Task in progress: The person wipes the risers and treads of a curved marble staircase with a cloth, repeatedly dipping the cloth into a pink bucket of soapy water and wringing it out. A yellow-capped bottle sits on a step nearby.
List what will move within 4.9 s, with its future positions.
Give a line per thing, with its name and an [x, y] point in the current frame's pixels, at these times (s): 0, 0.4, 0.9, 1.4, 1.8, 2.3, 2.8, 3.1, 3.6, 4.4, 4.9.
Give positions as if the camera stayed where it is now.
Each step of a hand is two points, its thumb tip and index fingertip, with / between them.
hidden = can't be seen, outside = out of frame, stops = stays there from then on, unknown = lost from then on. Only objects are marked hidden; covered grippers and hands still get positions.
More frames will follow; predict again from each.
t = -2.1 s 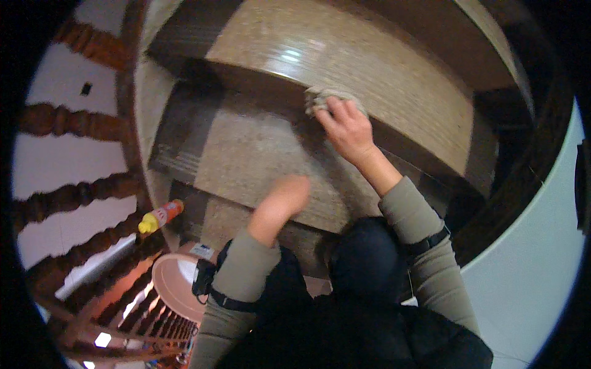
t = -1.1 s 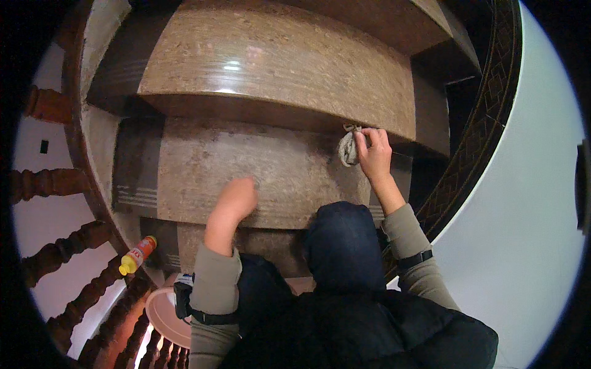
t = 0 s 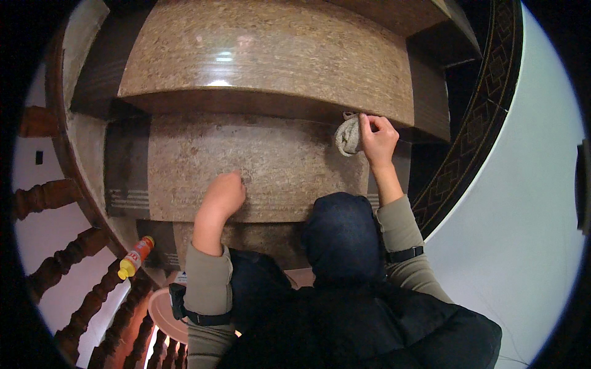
grey cleaning cloth: [348, 135] [345, 131] [422, 143] [409, 140] [369, 136] [386, 140] [390, 146] [391, 149] stops
left hand: [238, 186]/[236, 179] [237, 185]/[236, 179] [230, 185]/[230, 175] [232, 184]/[234, 174] [224, 176]/[226, 169] [220, 166]/[221, 163] [218, 168]/[219, 164] stops
right hand: [363, 116]/[367, 118] [359, 119]/[363, 114] [437, 143]/[440, 142] [421, 139]/[428, 139] [385, 133]/[390, 131] [402, 134]/[408, 138] [419, 132]/[418, 136] stops

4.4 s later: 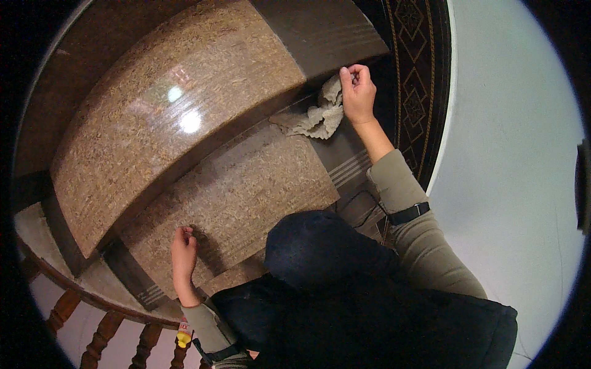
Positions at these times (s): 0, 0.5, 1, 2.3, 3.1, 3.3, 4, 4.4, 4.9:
grey cleaning cloth: [321, 115] [322, 115] [323, 116] [318, 115] [265, 129] [279, 130] [302, 118] [373, 47] [360, 118]
right hand: [343, 69]/[348, 72] [341, 69]/[348, 71] [342, 68]/[348, 71] [277, 120]/[272, 114] [240, 144]/[228, 144] [315, 112]/[310, 104] [322, 93]/[329, 87] [373, 51]/[388, 43] [373, 105]/[361, 93]

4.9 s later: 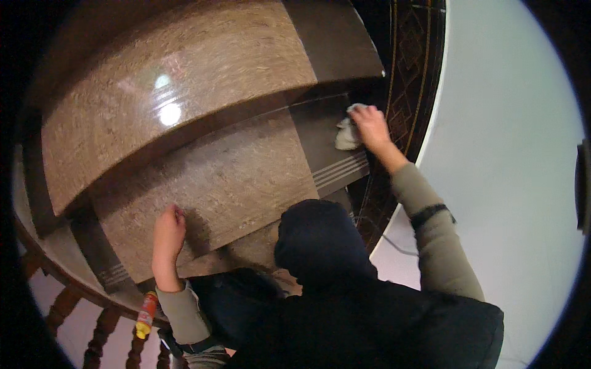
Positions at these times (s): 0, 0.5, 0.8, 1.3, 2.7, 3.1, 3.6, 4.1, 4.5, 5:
grey cleaning cloth: [348, 131] [377, 158] [388, 148] [386, 140] [407, 91] [379, 178] [364, 113] [371, 203] [356, 144] [277, 156]
left hand: [181, 216]/[178, 215] [226, 199]/[222, 195] [228, 197]/[224, 193] [234, 198]/[230, 194] [234, 201]/[231, 198] [231, 199]/[228, 196] [228, 202]/[225, 197] [228, 201]/[225, 196] [228, 201]/[226, 198] [216, 203]/[213, 203]
right hand: [362, 121]/[353, 108] [388, 152]/[386, 138] [399, 133]/[395, 116] [402, 128]/[401, 118] [430, 90]/[419, 70] [389, 183]/[379, 176] [370, 108]/[370, 100] [382, 201]/[381, 194] [360, 160]/[362, 140] [292, 162]/[279, 155]

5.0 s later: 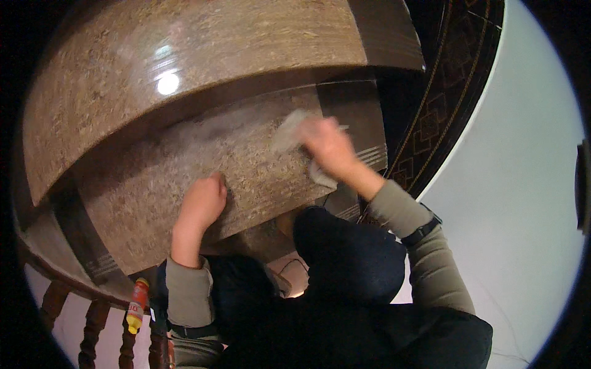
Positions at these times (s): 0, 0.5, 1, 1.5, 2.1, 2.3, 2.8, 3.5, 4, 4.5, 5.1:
grey cleaning cloth: [297, 137] [359, 127] [366, 132] [374, 196] [358, 152] [254, 136] [94, 210] [112, 278] [46, 192] [63, 175] [67, 180]
left hand: [220, 187]/[216, 186] [217, 185]/[213, 184] [212, 177]/[209, 177] [211, 175]/[209, 173] [275, 199]/[274, 194] [239, 237]/[233, 230] [222, 368]/[204, 362] outside outside outside outside
right hand: [313, 146]/[299, 136] [371, 103]/[377, 91] [375, 99]/[377, 83] [376, 201]/[378, 191] [359, 160]/[369, 138] [260, 144]/[257, 111] [98, 209]/[82, 189] [119, 266]/[117, 273] [42, 187]/[42, 191] [71, 168]/[63, 169] [68, 172]/[60, 176]

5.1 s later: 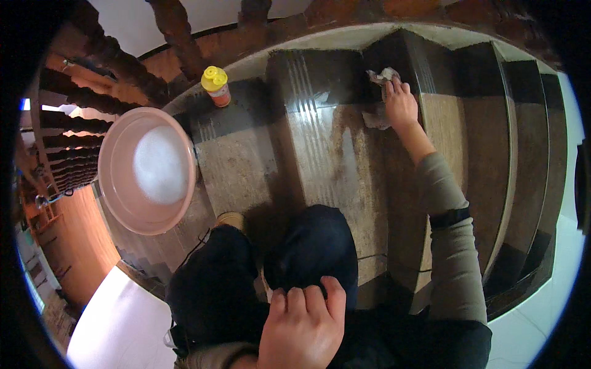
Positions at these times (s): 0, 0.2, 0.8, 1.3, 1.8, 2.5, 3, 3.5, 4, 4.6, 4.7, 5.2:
grey cleaning cloth: [380, 92] [374, 106] [368, 108] [368, 109] [369, 109] [369, 108] [368, 109] [368, 109] [386, 77] [363, 72] [363, 80] [327, 90]
left hand: [326, 296]/[324, 284] [322, 297]/[322, 284] [323, 304]/[322, 286] [320, 301]/[321, 285] [321, 300]/[319, 286] [321, 301]/[319, 287] [320, 301]/[318, 287] [321, 302]/[318, 288] [321, 301]/[319, 286] [302, 292]/[296, 277] [304, 295]/[298, 281] [292, 317]/[287, 305]
right hand: [387, 100]/[387, 88] [384, 103]/[385, 97] [382, 108]/[387, 94] [383, 109]/[387, 94] [382, 109]/[387, 93] [386, 111]/[389, 93] [385, 112]/[388, 92] [383, 112]/[390, 91] [398, 66]/[394, 55] [366, 87]/[368, 75] [368, 97]/[370, 85] [336, 103]/[331, 84]

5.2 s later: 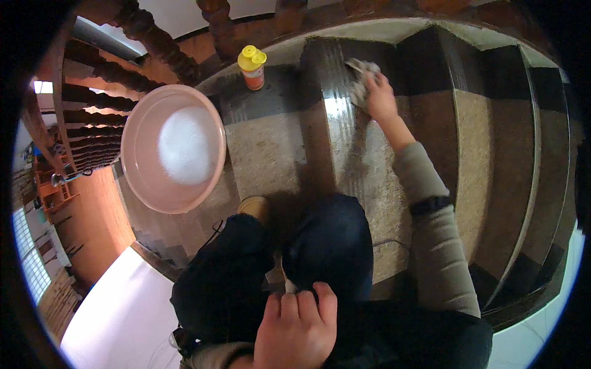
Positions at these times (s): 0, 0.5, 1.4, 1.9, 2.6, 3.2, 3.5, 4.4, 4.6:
grey cleaning cloth: [361, 80] [325, 156] [361, 182] [357, 186] [350, 185] [315, 301] [315, 288] [242, 132] [262, 163]
left hand: [323, 303]/[319, 289] [232, 299]/[225, 283] [188, 273]/[163, 259] [187, 300]/[174, 278] [192, 315]/[182, 291] [176, 316]/[174, 292] [179, 309]/[180, 289] [196, 325]/[187, 304] [201, 326]/[190, 305]
right hand: [370, 94]/[366, 74] [345, 166]/[326, 157] [365, 197]/[371, 179] [362, 199]/[369, 181] [347, 205]/[362, 186] [320, 305]/[329, 306] [326, 285]/[334, 288] [247, 158]/[239, 140] [263, 174]/[262, 159]

